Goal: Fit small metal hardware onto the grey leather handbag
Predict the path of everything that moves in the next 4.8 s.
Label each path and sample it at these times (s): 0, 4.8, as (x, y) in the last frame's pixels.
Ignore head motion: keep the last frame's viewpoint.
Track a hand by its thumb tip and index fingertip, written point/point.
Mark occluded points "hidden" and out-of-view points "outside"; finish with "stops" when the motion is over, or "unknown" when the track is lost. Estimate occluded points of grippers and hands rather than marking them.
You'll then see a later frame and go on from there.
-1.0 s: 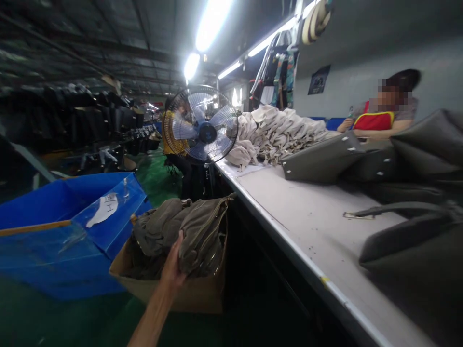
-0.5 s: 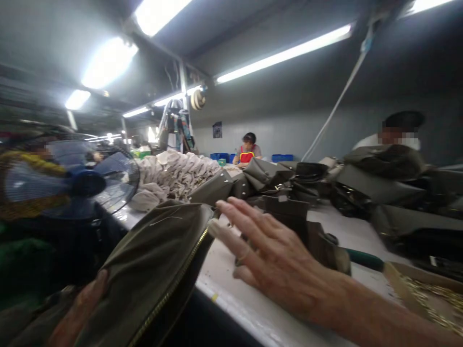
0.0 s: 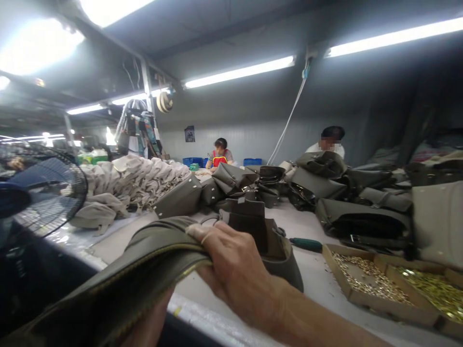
grey leather handbag: (262, 241) (284, 284)
left hand: (195, 240)/(195, 228) (224, 244)/(221, 231)
right hand: (191, 251)/(190, 241) (360, 306)/(350, 302)

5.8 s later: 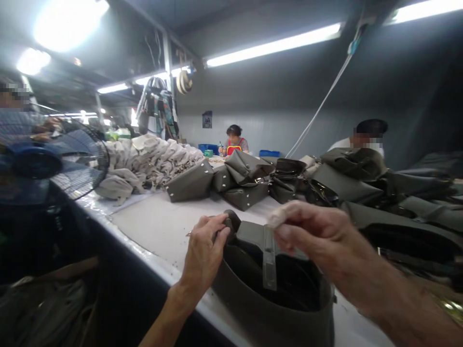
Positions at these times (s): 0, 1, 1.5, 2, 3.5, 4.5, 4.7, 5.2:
grey leather handbag: (273, 284) (257, 271) (270, 283) (276, 281) (277, 280) (276, 275) (275, 279) (275, 273)
left hand: (225, 227)/(229, 215) (221, 229)/(225, 220) (209, 244)/(214, 231) (218, 238)/(218, 227) (224, 230)/(224, 243) (230, 236)/(229, 239) (228, 234)/(225, 230) (233, 228)/(231, 225)
right hand: (278, 228)/(275, 232) (221, 220)/(225, 219) (227, 240)/(227, 243) (235, 228)/(237, 229) (234, 240)/(235, 243) (233, 237)/(239, 238) (236, 239)/(236, 233) (234, 233)/(235, 227)

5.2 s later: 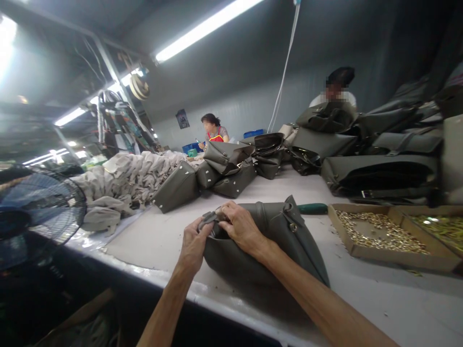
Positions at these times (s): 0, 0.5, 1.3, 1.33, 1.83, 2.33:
grey leather handbag: (266, 249) (266, 248) (265, 267) (264, 268) (240, 291) (219, 336)
left hand: (215, 221)/(215, 218) (218, 222)/(218, 217) (207, 222)/(207, 217) (205, 218)/(205, 214) (210, 226)/(206, 231) (186, 255)/(201, 269)
right hand: (221, 225)/(218, 219) (220, 221)/(220, 220) (224, 200)/(216, 193) (224, 200)/(216, 189) (242, 230)/(221, 212) (211, 275)/(187, 262)

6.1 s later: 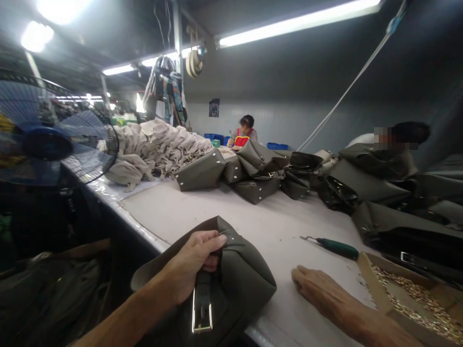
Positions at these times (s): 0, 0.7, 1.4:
right hand: (307, 287)/(299, 290) (298, 275)/(299, 284) (239, 239)/(237, 246)

